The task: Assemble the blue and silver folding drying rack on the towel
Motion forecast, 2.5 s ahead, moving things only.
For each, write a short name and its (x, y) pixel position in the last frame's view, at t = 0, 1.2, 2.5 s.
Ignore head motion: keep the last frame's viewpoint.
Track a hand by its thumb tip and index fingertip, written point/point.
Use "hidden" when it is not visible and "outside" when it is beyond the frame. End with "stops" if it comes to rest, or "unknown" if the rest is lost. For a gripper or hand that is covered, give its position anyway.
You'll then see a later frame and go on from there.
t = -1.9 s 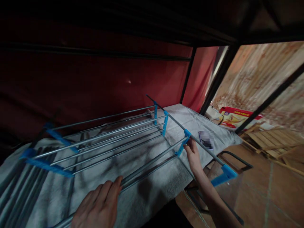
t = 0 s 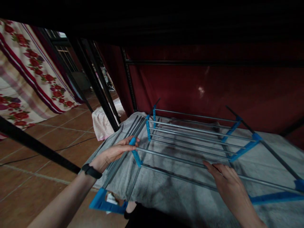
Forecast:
left hand: (137, 148)/(139, 141) (138, 141)/(140, 140) (142, 133)/(142, 144)
right hand: (217, 175)/(202, 163) (217, 174)/(201, 162) (192, 165)/(187, 159)

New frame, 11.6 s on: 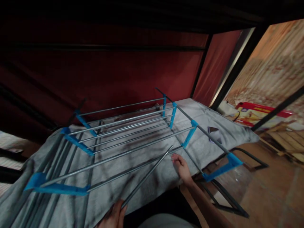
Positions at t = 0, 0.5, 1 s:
silver metal rod: hidden (142, 185) (142, 178)
right hand: (173, 160)/(173, 158) (177, 151)/(177, 150) (176, 147)/(175, 149)

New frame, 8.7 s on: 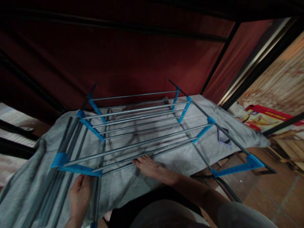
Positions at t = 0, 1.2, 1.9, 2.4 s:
silver metal rod: (150, 156) (156, 153) stops
blue and silver drying rack: (143, 130) (149, 130) stops
left hand: (93, 174)/(96, 173) (104, 176)/(103, 174) (105, 174)/(105, 172) (105, 174)/(104, 172)

